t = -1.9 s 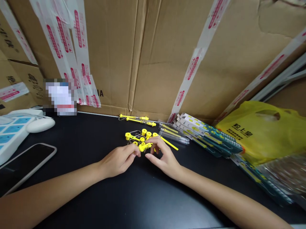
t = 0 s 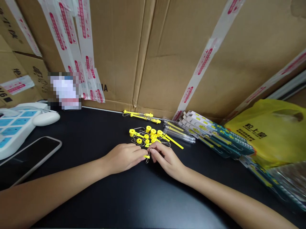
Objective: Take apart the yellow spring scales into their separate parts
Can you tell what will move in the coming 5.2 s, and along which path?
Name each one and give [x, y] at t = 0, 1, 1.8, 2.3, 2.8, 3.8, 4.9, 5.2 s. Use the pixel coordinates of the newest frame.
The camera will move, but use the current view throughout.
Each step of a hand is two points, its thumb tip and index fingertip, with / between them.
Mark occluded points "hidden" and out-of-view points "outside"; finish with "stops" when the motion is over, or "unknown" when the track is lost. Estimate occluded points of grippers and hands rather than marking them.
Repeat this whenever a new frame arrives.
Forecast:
yellow rod with metal spring tip: [145, 156] [141, 149] [143, 155] stops
small metal hook: [148, 158] [146, 149] [149, 152] stops
left hand: [144, 158]/[144, 157] [141, 151]/[146, 142] [142, 155]/[148, 144] [142, 155]/[150, 146] [142, 156]/[150, 146] [141, 155]/[149, 144] [142, 154]/[149, 143] [144, 155]/[147, 146]
right hand: [152, 150]/[150, 155] [149, 149]/[143, 154] [145, 158]/[150, 162] [145, 156]/[150, 165] [145, 158]/[150, 166] [145, 159]/[151, 165] [147, 155]/[146, 169] [147, 157]/[149, 171]

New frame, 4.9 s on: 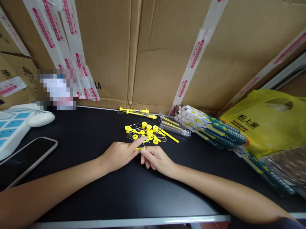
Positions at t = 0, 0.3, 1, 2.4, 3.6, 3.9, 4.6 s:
yellow rod with metal spring tip: [140, 149] [140, 149] [141, 149] [143, 151] [142, 147] [141, 146] [127, 128]
left hand: [137, 149]/[144, 138] [139, 149]/[141, 141] [137, 149]/[132, 152] [137, 152]/[147, 141] [135, 148]/[132, 152] [135, 148]/[131, 152] [131, 136]/[128, 140]
right hand: [141, 150]/[142, 164] [142, 152]/[144, 165] [142, 152]/[145, 164] [141, 154]/[146, 164] [142, 150]/[153, 159] [142, 149]/[151, 157] [143, 149]/[151, 160]

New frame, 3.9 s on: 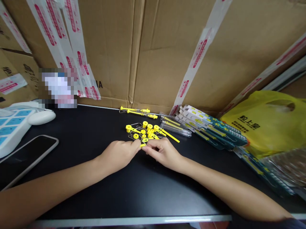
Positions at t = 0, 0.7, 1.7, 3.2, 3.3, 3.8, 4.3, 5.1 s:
yellow rod with metal spring tip: [142, 146] [129, 127] [137, 136] [136, 132] [136, 132] [134, 130] [128, 133] [132, 137]
left hand: [136, 147]/[132, 151] [133, 136]/[129, 139] [136, 140]/[135, 144] [135, 132]/[134, 128] [135, 132]/[135, 129] [133, 127]/[133, 122] [129, 124]/[131, 118] [133, 130]/[134, 125]
right hand: [143, 148]/[152, 157] [144, 149]/[152, 160] [139, 128]/[142, 128] [146, 142]/[151, 139] [145, 145]/[150, 137] [144, 145]/[148, 140] [145, 135]/[144, 131] [140, 133]/[139, 135]

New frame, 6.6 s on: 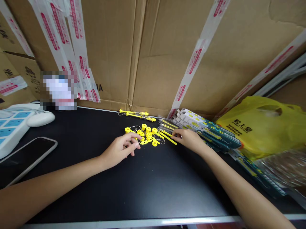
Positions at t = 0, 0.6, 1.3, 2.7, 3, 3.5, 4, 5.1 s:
yellow rod with metal spring tip: [167, 134] [173, 136] stops
yellow spring scale with clear tube: [142, 117] [141, 116] [129, 142] [133, 133] [131, 135] [129, 136] [134, 138] [123, 150]
yellow spring scale with clear tube: [134, 113] [134, 113] [120, 131] [120, 131] [120, 131] [120, 131] [124, 118] [127, 114]
left hand: [138, 143]/[141, 139] [139, 146]/[142, 143] [134, 144]/[148, 137] [167, 170]/[168, 168] [143, 157]/[146, 155] [107, 149]/[103, 147] [111, 123]/[108, 125] [134, 152]/[140, 144]
right hand: [172, 137]/[174, 138] [156, 122]/[157, 119] [146, 139]/[143, 134] [147, 135]/[145, 130] [147, 135]/[145, 130] [146, 138]/[145, 135] [155, 139]/[152, 136] [149, 149]/[151, 156]

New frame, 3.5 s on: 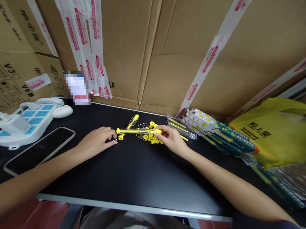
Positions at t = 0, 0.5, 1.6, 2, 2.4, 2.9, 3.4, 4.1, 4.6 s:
yellow spring scale with clear tube: [139, 131] [145, 132] [134, 143] [136, 142] [135, 142] [135, 141] [135, 142] [135, 139] [136, 139]
yellow spring scale with clear tube: [129, 127] [134, 114] [136, 111] stops
left hand: [117, 142]/[113, 140] [121, 119]/[119, 121] [142, 146]/[149, 140] [142, 146]/[149, 139] [141, 146]/[148, 140] [141, 146]/[148, 139] [141, 146]/[148, 139] [141, 143]/[147, 136] [141, 143]/[146, 136]
right hand: [155, 134]/[153, 131] [163, 136]/[160, 133] [157, 144]/[158, 151] [156, 146]/[156, 147] [155, 147]/[156, 146] [155, 147]/[155, 146] [155, 147]/[154, 145] [153, 144]/[154, 142] [153, 143]/[153, 142]

